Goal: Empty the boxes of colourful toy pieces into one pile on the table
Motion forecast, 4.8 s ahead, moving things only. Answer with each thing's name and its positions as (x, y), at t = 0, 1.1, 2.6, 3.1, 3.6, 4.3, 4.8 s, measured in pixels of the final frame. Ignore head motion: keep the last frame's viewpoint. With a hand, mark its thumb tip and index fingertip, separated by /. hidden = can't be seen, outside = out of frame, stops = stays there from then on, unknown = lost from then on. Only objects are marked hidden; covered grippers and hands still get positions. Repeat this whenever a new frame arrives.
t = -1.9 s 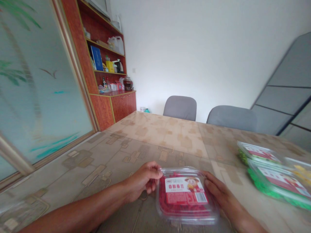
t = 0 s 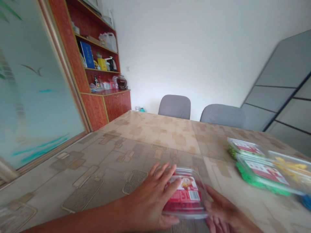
clear plastic tub for red pieces: (184, 199) (180, 198) hidden hidden outside outside hidden
clear labelled lid of red-piece box: (182, 191) (178, 190) hidden hidden outside outside hidden
clear plastic tub for green pieces: (261, 178) (261, 178) (261, 178) (261, 178) (261, 176) (222, 173) (148, 187)
clear labelled lid of green-piece box: (264, 171) (264, 171) (264, 171) (264, 171) (263, 170) (223, 166) (149, 179)
green gear-shaped toy pieces: (259, 181) (259, 181) (259, 181) (259, 181) (259, 179) (221, 176) (147, 192)
red toy pieces: (183, 203) (181, 202) hidden hidden outside outside hidden
left hand: (174, 227)/(180, 180) (172, 224)/(179, 187) (172, 191)/(184, 182) (172, 193)/(187, 187) (191, 195)/(207, 188) (183, 199)/(185, 164) (126, 219)/(129, 160)
right hand: (206, 197)/(192, 185) (185, 181)/(179, 164) unknown

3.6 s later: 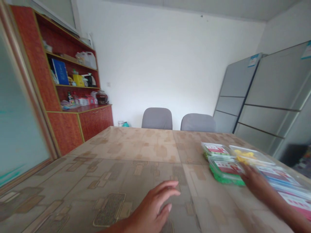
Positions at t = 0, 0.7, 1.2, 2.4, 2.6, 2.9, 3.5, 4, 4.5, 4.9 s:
clear plastic tub for green pieces: (227, 173) (197, 177) (122, 211) (122, 210) (123, 210) (115, 213) (115, 214) (113, 215) (109, 217) (114, 216)
clear labelled lid of green-piece box: (228, 167) (198, 171) (122, 201) (122, 201) (122, 201) (117, 202) (118, 206) (117, 207) (114, 208) (108, 203)
green gear-shaped toy pieces: (226, 176) (196, 180) (120, 218) (117, 214) (116, 215) (108, 220) (111, 218) (107, 220) (103, 222) (111, 220)
left hand: (166, 206)/(179, 195) (159, 214)/(161, 175) outside/(101, 183) outside/(96, 185) outside/(96, 187) outside/(99, 181) outside/(97, 179) outside/(104, 179) outside/(110, 183) outside/(107, 185)
right hand: (242, 166)/(235, 161) (214, 170)/(209, 166) (141, 181)/(139, 176) outside/(92, 232) (99, 230)/outside (95, 222)/(89, 230) (110, 181)/(99, 189) (107, 181)/(98, 187) (97, 179)/(96, 189) (103, 167)/(103, 175)

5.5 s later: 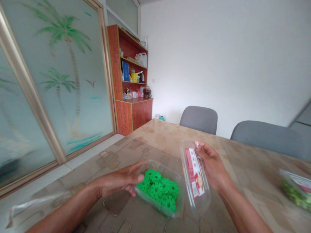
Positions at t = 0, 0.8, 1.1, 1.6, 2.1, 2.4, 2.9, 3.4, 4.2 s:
clear plastic tub for green pieces: (159, 188) (159, 183) (158, 185) (158, 185) (167, 182) (175, 163) (172, 158) (176, 152) (155, 133)
clear labelled lid of green-piece box: (195, 175) (182, 189) (172, 189) (163, 184) (107, 180) (113, 182) stops
green gear-shaped toy pieces: (159, 189) (158, 184) (154, 187) (154, 187) (166, 184) (175, 162) (170, 168) (168, 174) (168, 174)
left hand: (142, 179)/(151, 164) (146, 166)/(150, 167) (149, 162)/(148, 174) (142, 161)/(144, 159) (97, 166)/(98, 165) (131, 156)/(134, 148) (155, 155)/(160, 151) (158, 152)/(158, 149) (146, 130)/(146, 132)
right hand: (195, 147)/(195, 146) (179, 158)/(177, 159) (170, 159)/(166, 158) (175, 156)/(170, 155) (184, 172)/(183, 181) (191, 156)/(185, 153) (193, 160)/(187, 147) (198, 167)/(191, 153) (201, 165)/(194, 165)

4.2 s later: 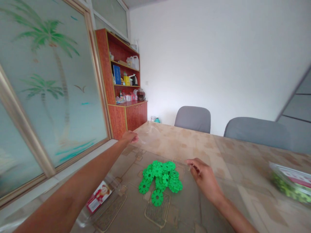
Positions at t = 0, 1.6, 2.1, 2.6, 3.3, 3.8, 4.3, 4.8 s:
clear labelled lid of red-piece box: hidden hidden hidden outside (206, 226) outside outside outside
left hand: (138, 134)/(138, 135) outside outside outside/(212, 193) outside/(175, 182) outside/(176, 187) outside/(189, 192) unknown

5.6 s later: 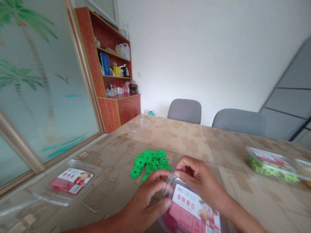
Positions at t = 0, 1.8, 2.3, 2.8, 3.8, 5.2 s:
clear plastic tub for red pieces: (189, 215) (183, 211) (178, 204) (165, 162) (158, 140) (151, 131)
clear labelled lid of red-piece box: (193, 207) (81, 167) (82, 164) stops
red toy pieces: (186, 220) (185, 211) (179, 207) (166, 162) (152, 157) (151, 165)
left hand: (170, 204)/(174, 194) (71, 170)/(69, 162) (160, 186)/(166, 167) (145, 156)/(153, 148) (136, 152)/(141, 145) unknown
right hand: (179, 168)/(183, 178) (183, 187)/(185, 197) (175, 176)/(169, 184) (184, 154)/(179, 143) (165, 149)/(165, 129) (163, 138)/(161, 138)

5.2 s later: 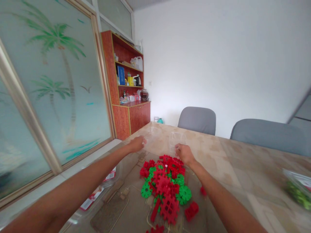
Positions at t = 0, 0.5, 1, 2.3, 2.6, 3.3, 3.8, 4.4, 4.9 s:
clear plastic tub for red pieces: (163, 142) (165, 139) (164, 137) stops
right hand: (176, 150)/(174, 150) (174, 145)/(171, 141) (167, 147)/(166, 143) outside unknown

